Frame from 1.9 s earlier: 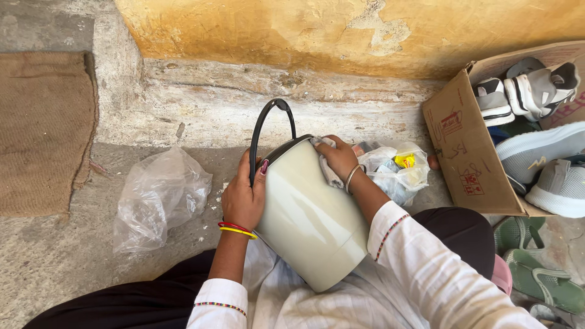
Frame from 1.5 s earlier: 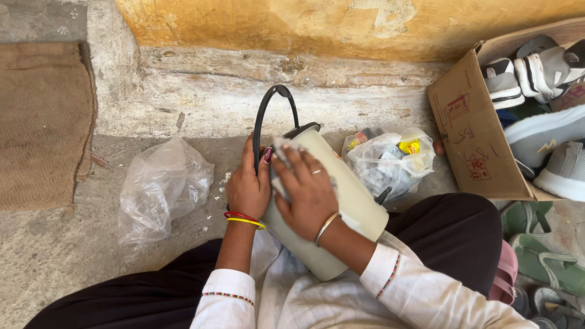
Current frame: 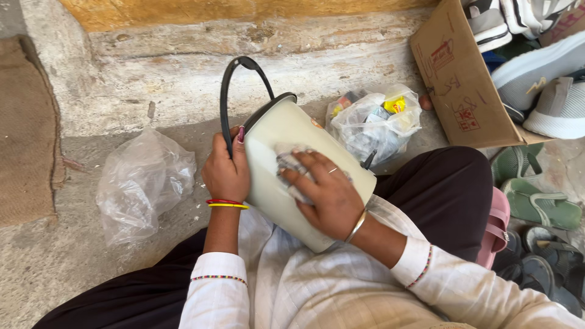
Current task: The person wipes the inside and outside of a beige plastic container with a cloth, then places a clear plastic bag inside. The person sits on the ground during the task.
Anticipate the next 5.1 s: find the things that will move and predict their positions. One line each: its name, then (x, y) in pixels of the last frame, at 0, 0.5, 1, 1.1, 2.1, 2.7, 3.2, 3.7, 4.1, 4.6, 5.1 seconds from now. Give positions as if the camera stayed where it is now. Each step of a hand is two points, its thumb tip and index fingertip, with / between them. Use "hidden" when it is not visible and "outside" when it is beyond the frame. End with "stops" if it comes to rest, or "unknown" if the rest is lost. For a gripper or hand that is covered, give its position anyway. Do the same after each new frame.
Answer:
grey wiping cloth: (294, 170) (404, 181) (397, 175) (396, 176) (391, 184) (392, 187) (395, 190) (399, 167) (404, 183) (307, 173) (330, 147)
left hand: (240, 134)/(236, 133) (238, 137)/(234, 134) (263, 123)/(227, 118) (261, 119)/(235, 124) (261, 118)/(237, 129) (261, 117)/(238, 130) (262, 115)/(237, 128) (259, 118)/(236, 129) (261, 118)/(238, 131) (258, 122)/(237, 138) (260, 126)/(243, 138)
right hand: (301, 195)/(288, 169) (377, 182)/(366, 164) (370, 177)/(367, 164) (370, 172)/(372, 158) (376, 165)/(390, 155) (374, 163)/(389, 159) (376, 169)/(384, 160) (407, 134)/(408, 133) (384, 152)/(382, 147) (299, 203)/(289, 172) (314, 125)/(321, 106)

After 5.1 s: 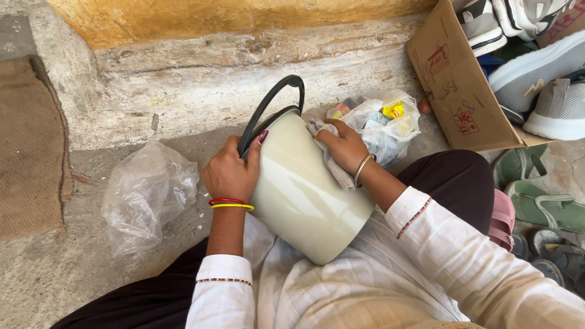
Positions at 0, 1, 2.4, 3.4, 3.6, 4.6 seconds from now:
beige plastic pedal bin with black lid: (306, 186) (306, 185) (242, 134) (255, 142) (253, 135) (246, 142)
grey wiping cloth: (331, 155) (302, 145) (327, 134) (330, 146) (324, 147) (328, 166)
left hand: (261, 137)/(245, 149) (260, 139)/(247, 130) (261, 173)/(253, 141) (237, 201)/(221, 148) (221, 190)/(212, 134) (101, 70)/(105, 74)
right hand: (314, 134)/(321, 115) (296, 164)/(305, 131) (304, 106)/(295, 100) (301, 122)/(306, 117) (299, 129)/(304, 127) (298, 104)/(315, 74)

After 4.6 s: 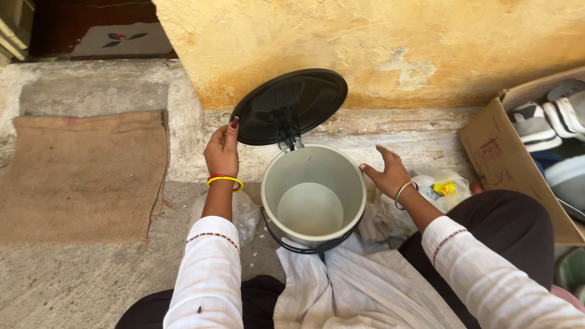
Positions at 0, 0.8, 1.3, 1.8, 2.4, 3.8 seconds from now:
clear plastic bag: (241, 216) (242, 187) (328, 170) (329, 177) (325, 184) (325, 193)
left hand: (236, 128)/(233, 131) (257, 200)/(249, 171) (317, 142)/(319, 141) (306, 189)/(291, 178) (311, 207)/(306, 201) (305, 226)/(271, 183)
right hand: (363, 168)/(379, 147) (335, 151)/(325, 138) (354, 205)/(354, 145) (368, 157)/(364, 157) (373, 166)/(377, 149) (373, 199)/(351, 156)

